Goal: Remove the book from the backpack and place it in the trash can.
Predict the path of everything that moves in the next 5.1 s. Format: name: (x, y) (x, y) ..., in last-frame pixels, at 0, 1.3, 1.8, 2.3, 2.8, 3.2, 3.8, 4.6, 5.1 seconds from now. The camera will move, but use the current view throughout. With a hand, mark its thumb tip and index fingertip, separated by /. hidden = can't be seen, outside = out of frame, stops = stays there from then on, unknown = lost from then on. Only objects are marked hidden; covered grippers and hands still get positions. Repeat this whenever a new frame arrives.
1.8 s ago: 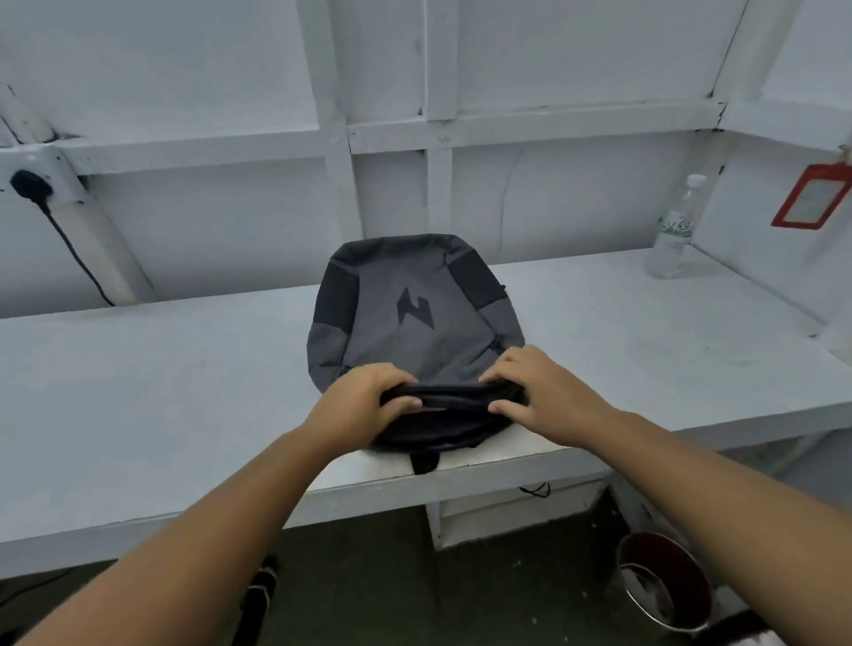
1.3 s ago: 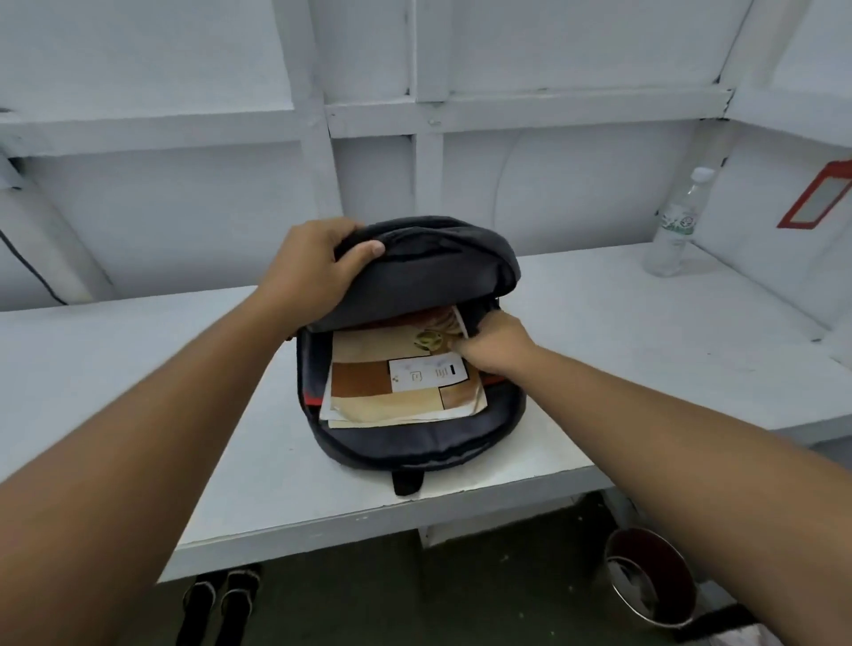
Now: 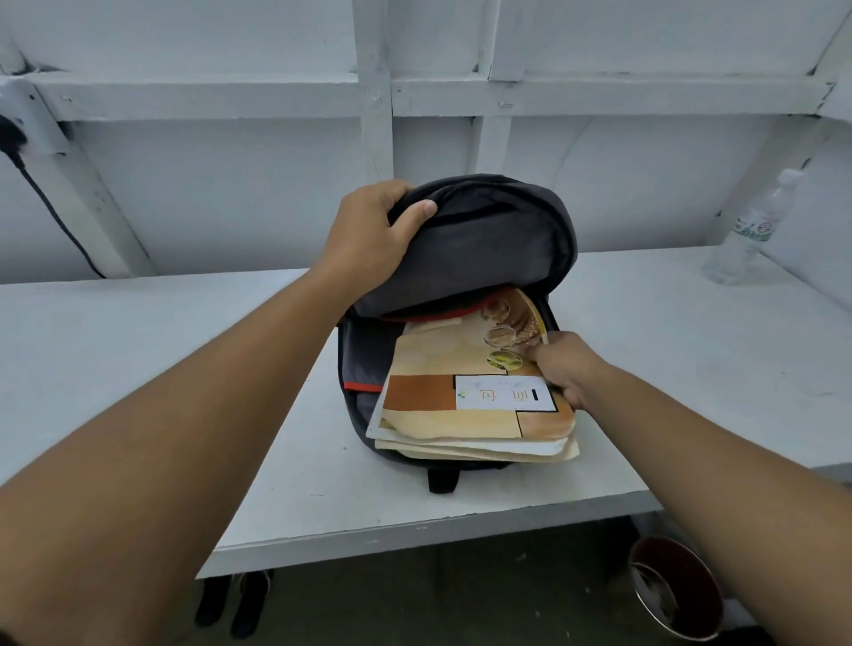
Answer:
dark gray backpack: (446, 304) (421, 302) stops
tan book with food pictures: (473, 380) outside (637, 626) (755, 635) outside outside (723, 561) (686, 579) (735, 591)
left hand: (428, 199)/(417, 220) (552, 608)/(511, 575) (488, 564)/(516, 569) (601, 533)/(624, 551) outside (810, 580)/(820, 604) (675, 533)/(682, 541) (652, 561)/(651, 555) (721, 585)/(719, 562)
right hand: (511, 350)/(517, 353) (725, 578)/(717, 588) (731, 553)/(713, 548) outside/(842, 566) outside outside (758, 579)/(761, 589) (711, 609)/(710, 612) (758, 606)/(768, 598)

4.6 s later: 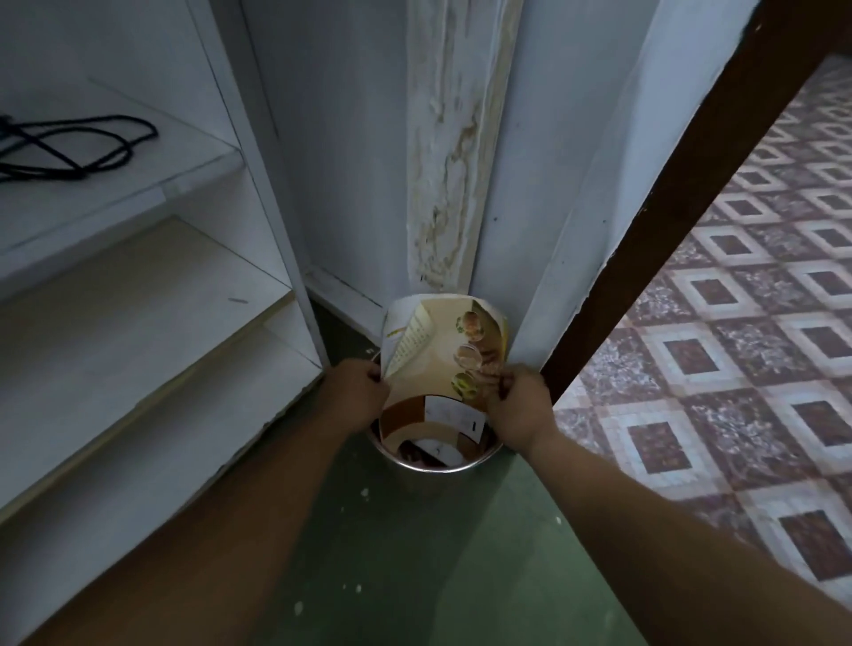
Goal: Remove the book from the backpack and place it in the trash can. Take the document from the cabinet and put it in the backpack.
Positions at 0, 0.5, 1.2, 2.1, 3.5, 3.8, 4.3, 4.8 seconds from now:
tan book with food pictures: (442, 373) (453, 301) hidden hidden hidden hidden hidden hidden
left hand: (386, 384)/(386, 376) (414, 311)/(404, 270) unknown
right hand: (490, 387)/(492, 392) (508, 296)/(522, 269) unknown

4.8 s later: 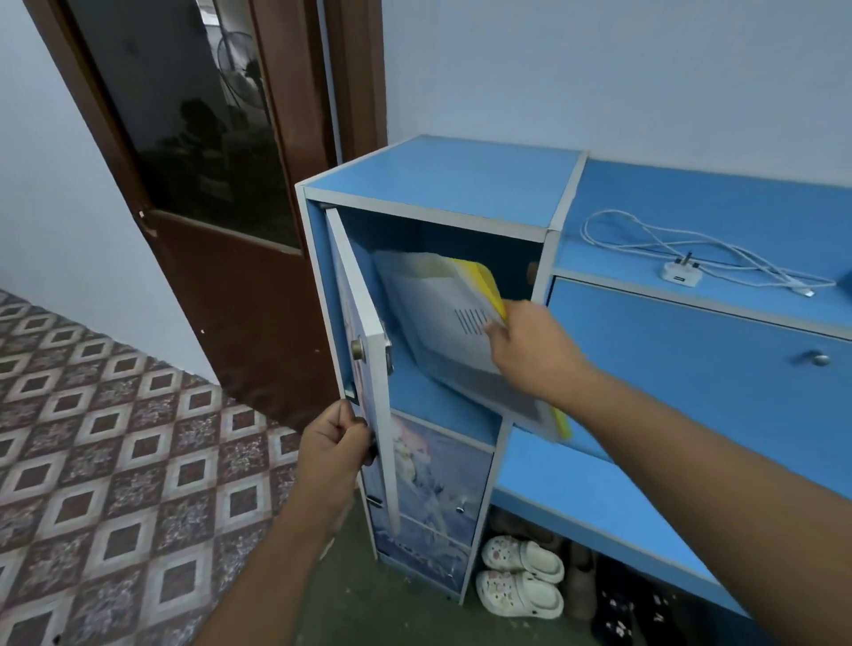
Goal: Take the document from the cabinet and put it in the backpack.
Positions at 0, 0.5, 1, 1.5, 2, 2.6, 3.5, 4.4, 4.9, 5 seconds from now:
cabinet door with Elsa picture: (362, 360) (399, 343) (407, 324) (396, 321) (396, 321) (396, 321) hidden hidden hidden hidden
document in yellow plastic folder: (459, 333) (673, 357) (751, 386) (726, 393) (671, 365) (825, 353) hidden hidden hidden hidden
left hand: (374, 429)/(351, 444) (441, 399)/(429, 421) (498, 351)/(473, 355) (655, 405)/(672, 388) (673, 397)/(623, 357) (841, 362)/(785, 348) outside unknown
right hand: (489, 322)/(501, 343) (676, 286)/(704, 263) (763, 301)/(767, 280) (821, 286)/(802, 234) (816, 401)/(787, 376) outside unknown

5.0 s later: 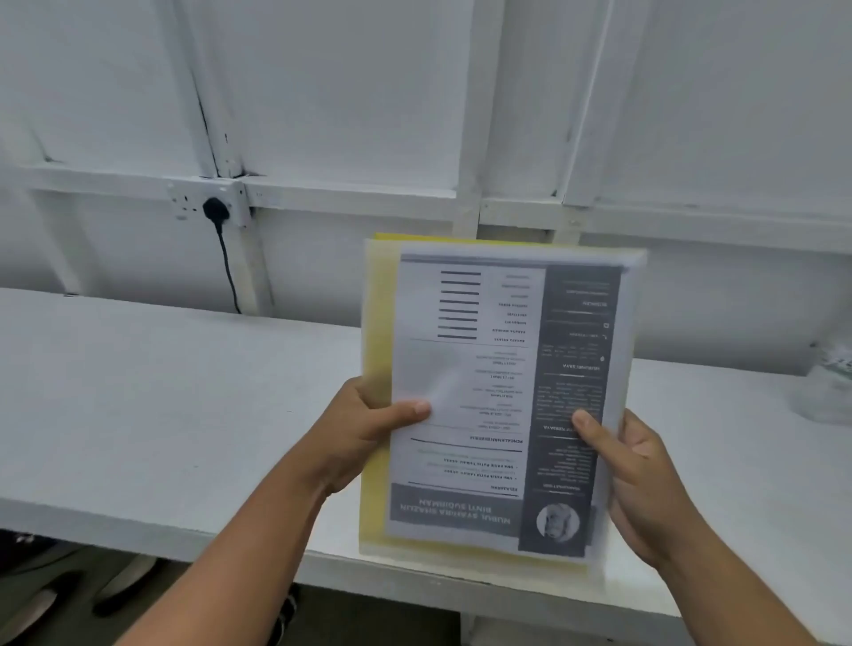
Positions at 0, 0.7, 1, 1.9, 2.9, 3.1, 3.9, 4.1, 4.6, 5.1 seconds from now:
dark gray backpack: hidden hidden (528, 274) (522, 336) (522, 359) (522, 362) (522, 378) (526, 378) (527, 410) (516, 417)
document in yellow plastic folder: (495, 408) (486, 412) (494, 433) (497, 488) (515, 457) (516, 453) (510, 406) (517, 405) (537, 444) hidden
left hand: (428, 405)/(437, 381) (430, 410)/(432, 385) (438, 428)/(439, 404) (464, 454)/(456, 461) (486, 426)/(446, 416) (535, 559)/(542, 494) (522, 443)/(528, 428) (528, 447)/(533, 427) (498, 392)/(501, 386) (486, 502)/(489, 480)
right hand: (581, 414)/(561, 394) (549, 453)/(564, 461) (573, 293)/(575, 313) (566, 249)/(558, 267) (568, 267)/(561, 280) (569, 270)/(563, 285) (572, 285)/(558, 298) (579, 291)/(566, 303) (575, 412)/(563, 407) (556, 524)/(541, 496)

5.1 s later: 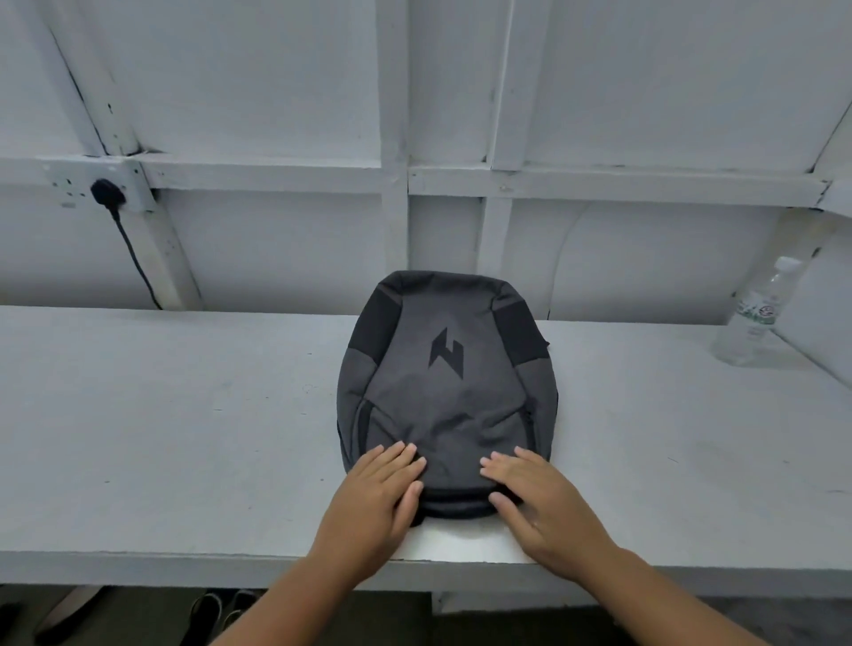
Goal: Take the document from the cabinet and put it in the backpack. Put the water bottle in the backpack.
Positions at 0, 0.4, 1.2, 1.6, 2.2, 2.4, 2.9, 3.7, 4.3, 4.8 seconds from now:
dark gray backpack: (447, 390) (372, 379) stops
clear plastic water bottle: (755, 312) (755, 312) (755, 312) (755, 312) (755, 312) (771, 303) (777, 303) (599, 337) (483, 415) (451, 476)
left hand: (420, 480)/(427, 457) (421, 358)/(412, 333) (600, 342)/(586, 320) (778, 339)/(767, 323) (735, 338)/(724, 321) (754, 332)/(729, 311) (772, 329)/(769, 312) (594, 377)/(590, 351) (427, 406)/(431, 408) (446, 467)/(454, 478)
right hand: (492, 493)/(478, 467) (479, 367)/(482, 344) (622, 345)/(613, 332) outside/(840, 339) (800, 304)/(816, 279) (774, 293)/(790, 274) (786, 290)/(783, 273) (609, 321)/(607, 299) (479, 406)/(473, 360) (488, 554)/(485, 460)

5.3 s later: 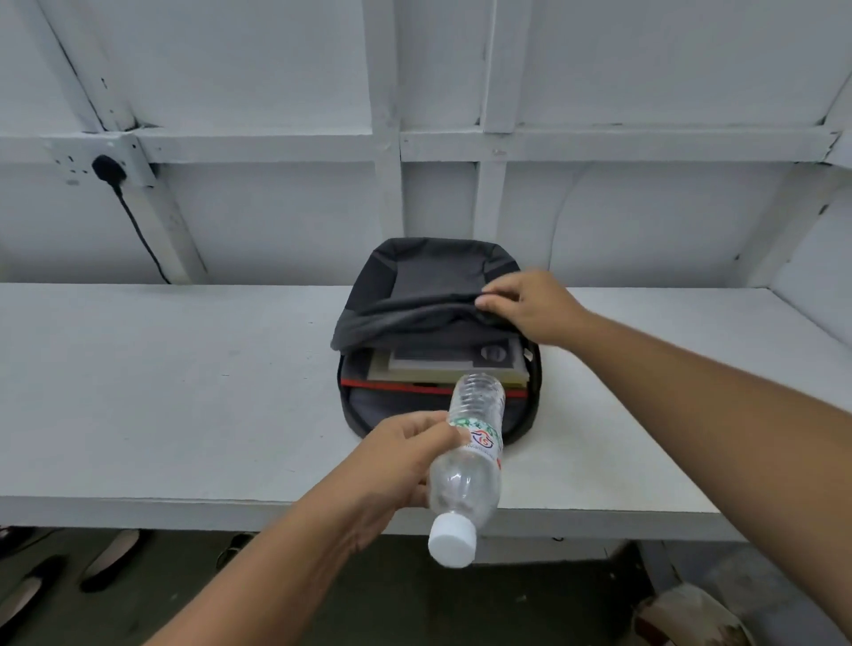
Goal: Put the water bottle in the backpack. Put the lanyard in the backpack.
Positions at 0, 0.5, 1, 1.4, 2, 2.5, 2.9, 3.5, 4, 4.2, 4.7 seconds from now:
dark gray backpack: (437, 336) (408, 338) (404, 344) (414, 348) (446, 355) (451, 346) (451, 346) (451, 346) hidden hidden hidden
clear plastic water bottle: (469, 459) (492, 371) (489, 359) hidden hidden hidden hidden hidden hidden hidden hidden
left hand: (461, 436)/(474, 424) (510, 349)/(493, 348) (499, 374)/(483, 345) (487, 343)/(477, 338) (398, 356)/(403, 341) (376, 347)/(363, 305) (419, 315)/(409, 272) outside outside outside outside
right hand: (478, 303)/(479, 310) (464, 275)/(461, 286) (456, 271)/(453, 275) (459, 286)/(456, 290) (488, 350)/(482, 343) (480, 353)/(482, 321) (503, 301)/(512, 272) outside outside outside outside

